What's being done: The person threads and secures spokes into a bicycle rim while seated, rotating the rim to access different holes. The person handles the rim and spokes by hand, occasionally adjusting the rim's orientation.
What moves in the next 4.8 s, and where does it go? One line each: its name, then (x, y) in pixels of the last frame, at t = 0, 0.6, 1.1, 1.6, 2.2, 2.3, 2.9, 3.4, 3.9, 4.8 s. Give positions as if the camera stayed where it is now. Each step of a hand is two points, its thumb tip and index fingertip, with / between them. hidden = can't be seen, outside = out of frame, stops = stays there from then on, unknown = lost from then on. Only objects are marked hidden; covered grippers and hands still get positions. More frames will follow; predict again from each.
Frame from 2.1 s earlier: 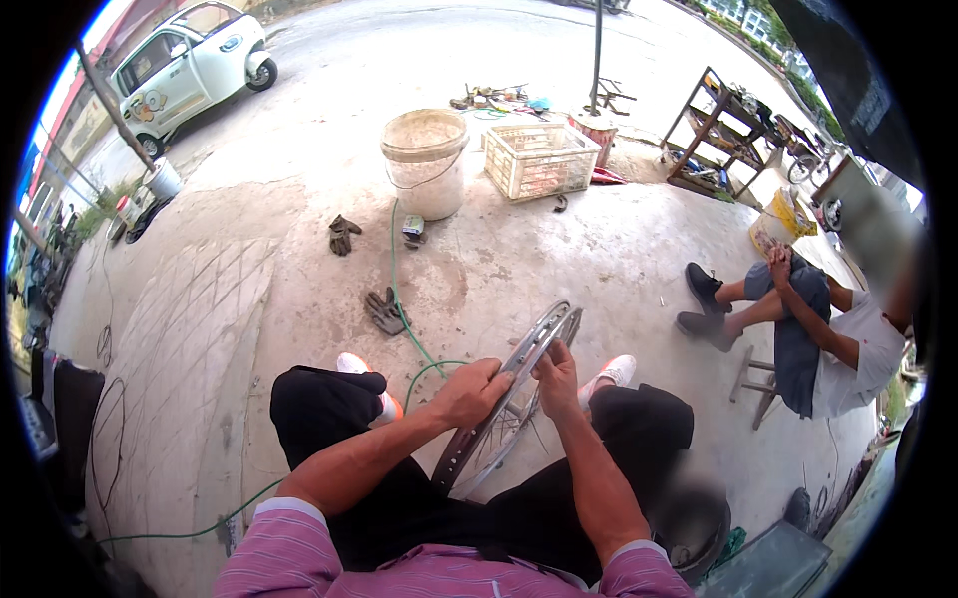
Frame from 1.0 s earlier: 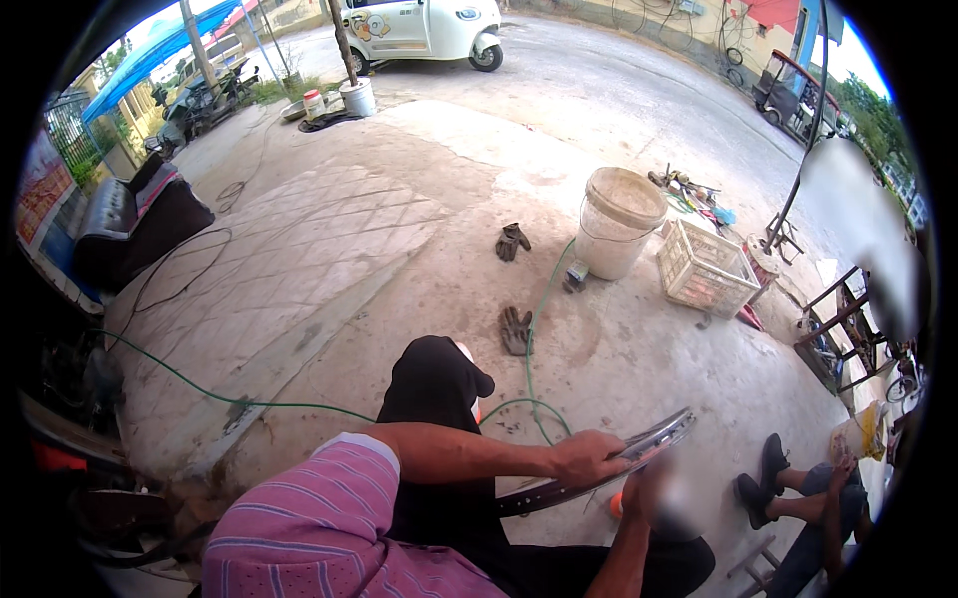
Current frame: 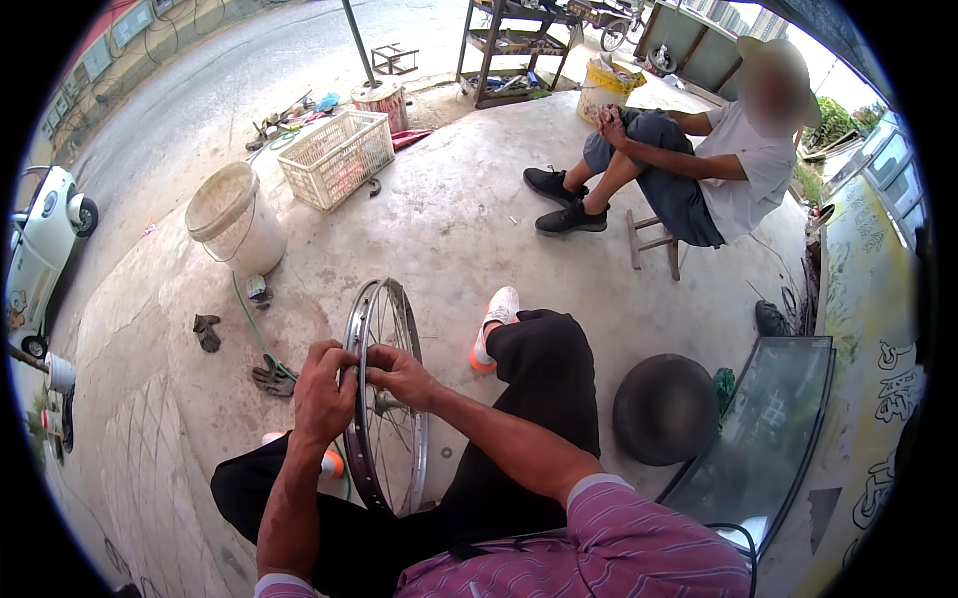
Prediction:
left hand: (352, 370)/(351, 360) (353, 375)/(353, 365) (352, 378)/(353, 366) (353, 381)/(354, 373) (325, 368)/(327, 356) (329, 371)/(331, 359) (351, 359)/(349, 347) (349, 354)/(351, 344) (327, 368)/(333, 353) (367, 391)/(366, 384)
right hand: (360, 371)/(354, 365) (364, 375)/(357, 374) (361, 378)/(353, 372) (363, 379)/(357, 378) (363, 385)/(353, 380) (359, 399)/(351, 391) (393, 378)/(387, 356) (368, 403)/(363, 392) (369, 392)/(364, 381) (372, 392)/(371, 384)

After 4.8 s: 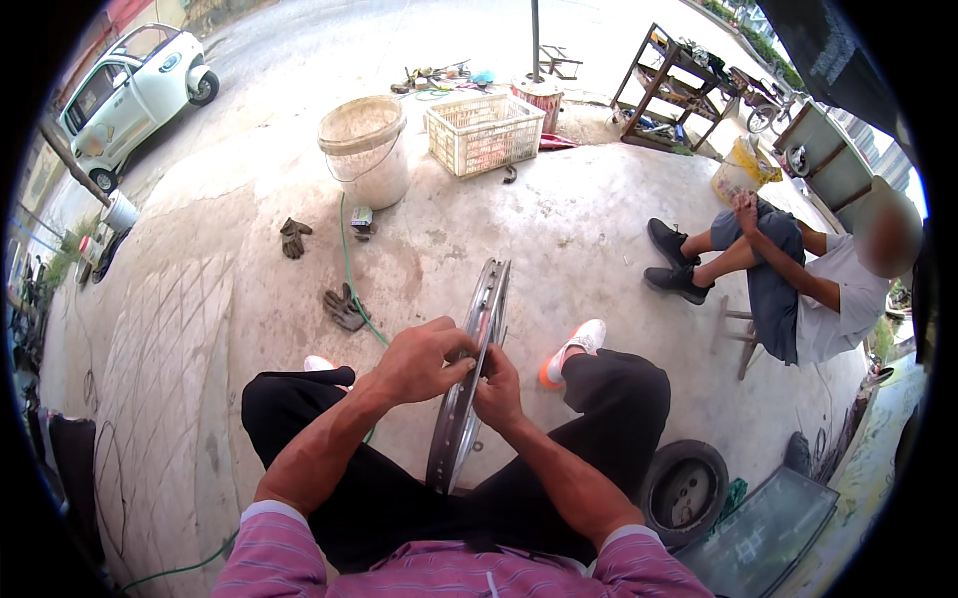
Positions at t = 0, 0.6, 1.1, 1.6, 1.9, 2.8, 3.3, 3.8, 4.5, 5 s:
left hand: (465, 361)/(467, 354) (476, 364)/(481, 353) (479, 359)/(481, 348) (477, 368)/(477, 355) (474, 365)/(475, 356) (472, 364)/(475, 352) (474, 367)/(471, 354) (478, 361)/(472, 353) (394, 374)/(394, 377) (401, 335)/(401, 341)
right hand: (462, 363)/(464, 355) (478, 371)/(472, 353) (471, 386)/(471, 354) (466, 387)/(467, 363) (464, 383)/(466, 359) (463, 385)/(464, 363) (464, 383)/(463, 362) (466, 383)/(465, 361) (492, 372)/(486, 345) (482, 375)/(476, 350)

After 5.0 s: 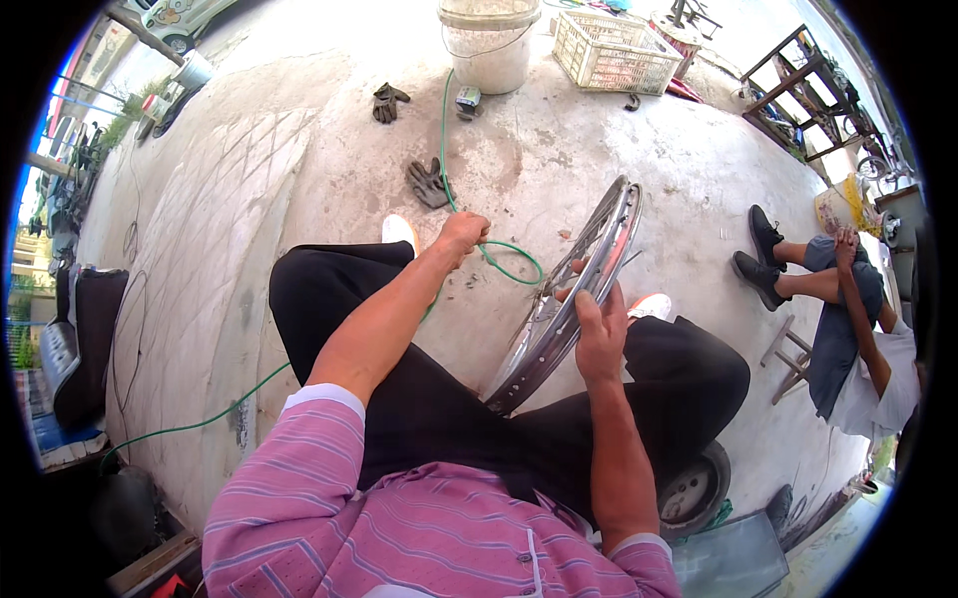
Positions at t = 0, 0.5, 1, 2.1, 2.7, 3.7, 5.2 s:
silver spoked bicycle wheel rim: (570, 299) (559, 296) (580, 271) (591, 266) stops
left hand: (489, 225)/(487, 231) (598, 250)/(592, 251) (607, 269)/(616, 258) (596, 256)/(604, 244) (593, 256)/(601, 245) (587, 257)/(601, 244) (583, 259)/(596, 247)
right hand: (584, 295)/(583, 265) (552, 304)/(558, 280) (631, 288)/(630, 277) (609, 242)/(593, 250) (606, 243)/(590, 249) (607, 245)/(585, 257) (603, 245)/(581, 253)

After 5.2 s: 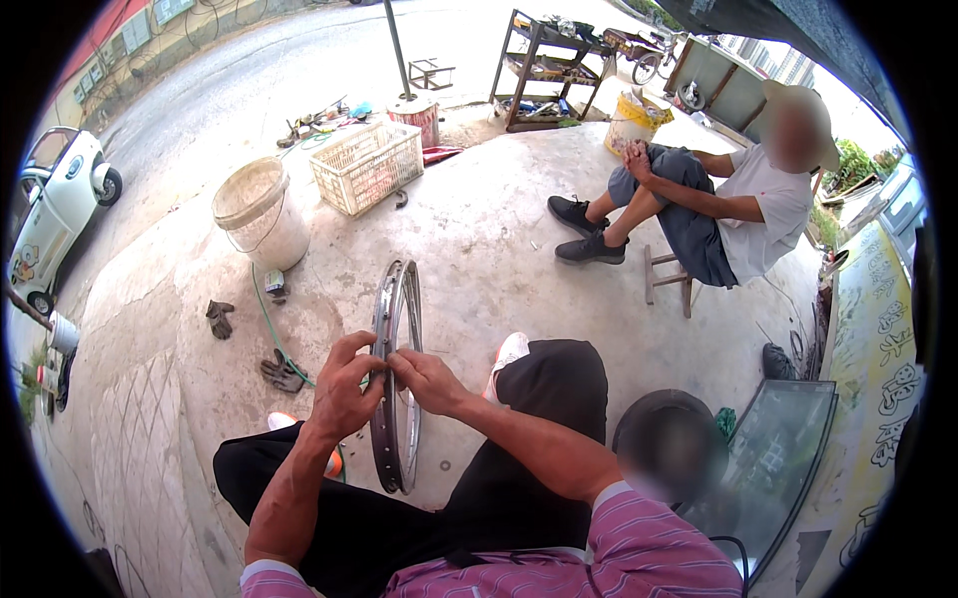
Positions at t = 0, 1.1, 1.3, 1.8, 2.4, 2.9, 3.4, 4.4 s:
left hand: (380, 378)/(381, 364) (380, 380)/(381, 366) (379, 381)/(381, 367) (379, 383)/(379, 373) (379, 386)/(376, 375) (378, 387)/(378, 375) (372, 379)/(371, 369) (376, 355)/(368, 347)

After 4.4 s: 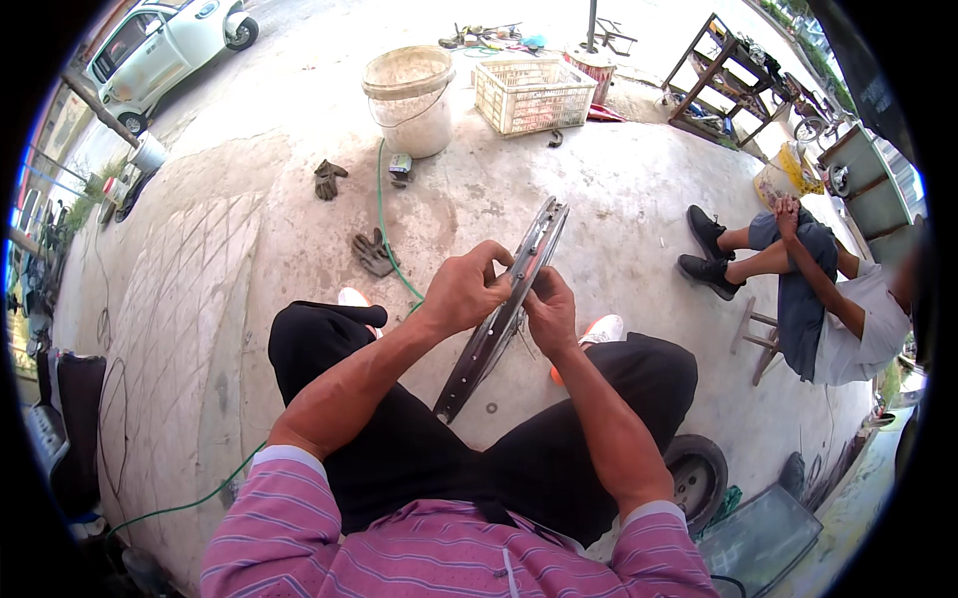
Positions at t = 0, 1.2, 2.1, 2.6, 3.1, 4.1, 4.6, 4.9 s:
left hand: (511, 277)/(505, 266) (493, 282)/(496, 264) (488, 238)/(491, 241) (508, 276)/(514, 264) (502, 283)/(504, 272) (496, 285)/(495, 276) stops
right hand: (518, 282)/(520, 275) (505, 283)/(494, 277) (509, 300)/(494, 291) (509, 283)/(510, 273) (498, 287)/(493, 281) (489, 292)/(492, 280) (484, 299)/(490, 279) (483, 300)/(489, 282)

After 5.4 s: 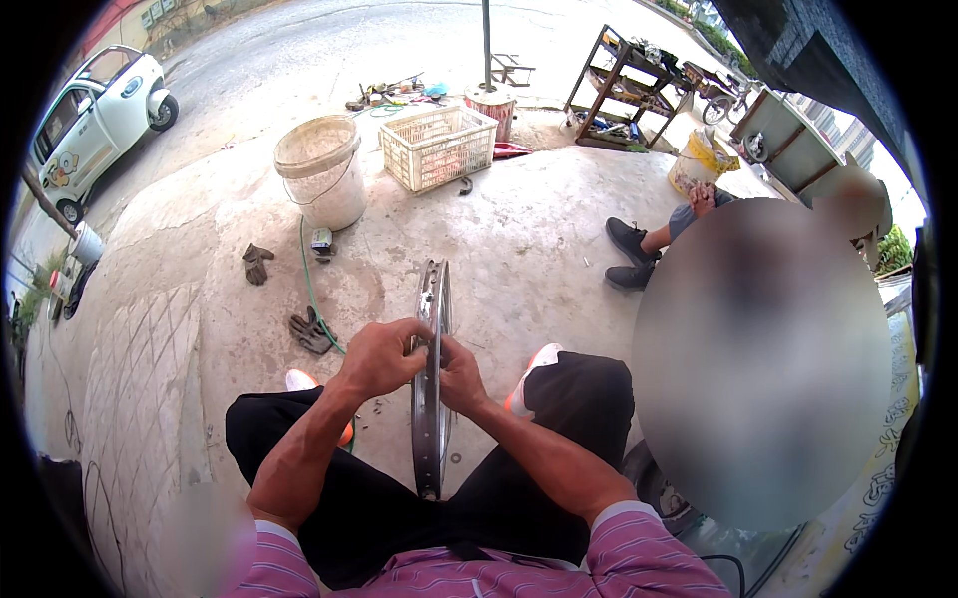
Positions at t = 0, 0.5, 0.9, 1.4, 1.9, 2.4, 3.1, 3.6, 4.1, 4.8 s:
left hand: (423, 351)/(421, 339) (423, 353)/(422, 341) (422, 356)/(421, 346) (425, 355)/(424, 346) (426, 359)/(426, 350) (425, 357)/(424, 344) (425, 357)/(423, 347) (427, 358)/(425, 349) (431, 360)/(428, 351) (370, 361)/(369, 360)

